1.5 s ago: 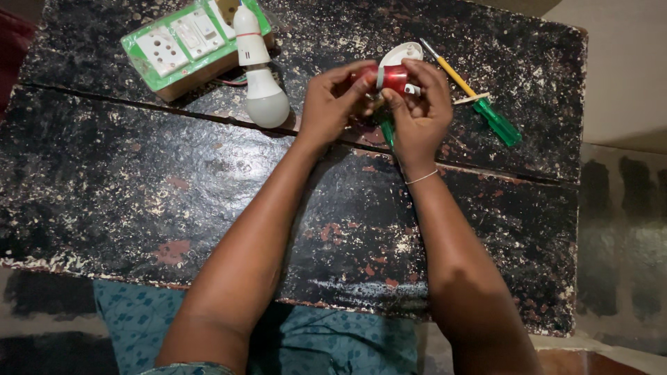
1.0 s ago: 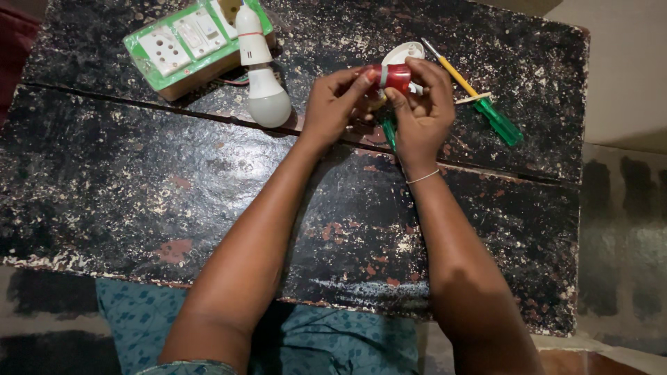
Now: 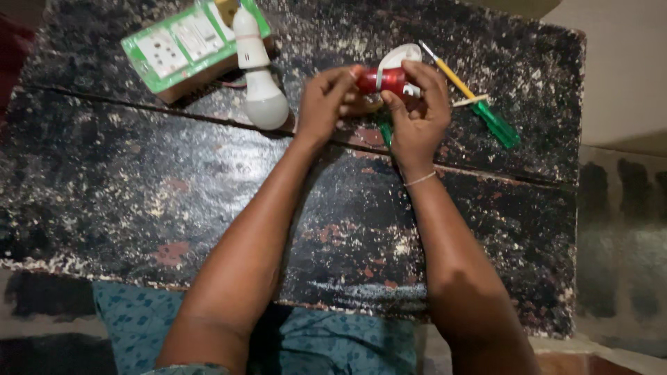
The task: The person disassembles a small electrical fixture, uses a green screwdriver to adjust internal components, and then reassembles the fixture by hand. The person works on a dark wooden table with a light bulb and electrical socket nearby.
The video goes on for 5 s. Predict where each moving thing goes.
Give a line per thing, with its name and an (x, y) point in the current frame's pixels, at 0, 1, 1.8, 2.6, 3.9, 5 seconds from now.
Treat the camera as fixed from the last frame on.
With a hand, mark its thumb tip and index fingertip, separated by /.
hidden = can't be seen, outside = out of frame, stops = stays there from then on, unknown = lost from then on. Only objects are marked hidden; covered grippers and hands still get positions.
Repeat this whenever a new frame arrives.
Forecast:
left hand: (354, 73)/(363, 69) (376, 95)/(373, 61) (365, 82)/(372, 65) (372, 90)/(376, 73) (374, 98)/(378, 70) (369, 86)/(375, 73)

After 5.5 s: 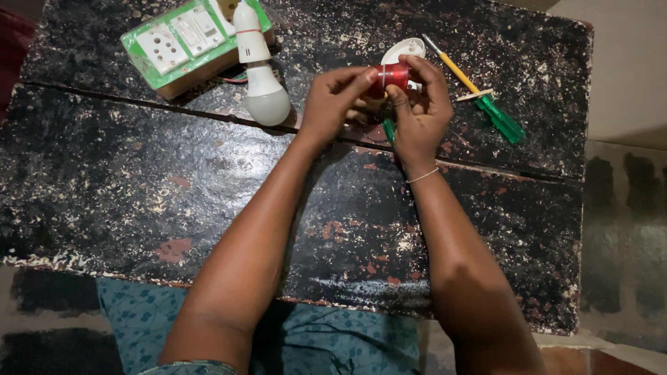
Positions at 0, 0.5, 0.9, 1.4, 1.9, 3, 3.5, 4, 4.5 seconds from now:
red bulb holder: (385, 78) (383, 76) (378, 75) (378, 78) (381, 77) (371, 84) (371, 92) (370, 90) (378, 88)
left hand: (369, 77)/(375, 72) (379, 88)/(381, 59) (373, 81)/(379, 63) (377, 89)/(380, 64) (377, 87)/(379, 61) (357, 62)/(373, 68) (361, 70)/(354, 95) (355, 68)/(351, 96) (370, 76)/(356, 91)
right hand: (388, 88)/(407, 58) (388, 87)/(407, 59) (386, 91)/(407, 59) (388, 88)/(403, 59) (389, 87)/(404, 58) (373, 98)/(392, 68) (374, 98)/(382, 75) (369, 96)/(379, 75) (377, 92)/(378, 80)

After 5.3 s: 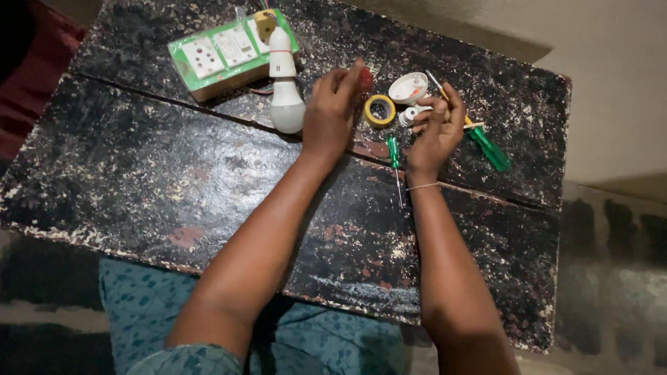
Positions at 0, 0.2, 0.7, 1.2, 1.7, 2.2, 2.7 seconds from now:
left hand: (356, 100)/(360, 59) (361, 101)/(351, 58) (350, 93)/(351, 60) (355, 97)/(354, 69) (351, 104)/(349, 64) (352, 109)/(362, 75) (346, 106)/(355, 67)
right hand: (442, 101)/(445, 84) (443, 102)/(449, 85) (444, 102)/(450, 95) (414, 118)/(424, 94) (422, 114)/(431, 97) (374, 127)/(380, 111) (383, 117)/(389, 110)

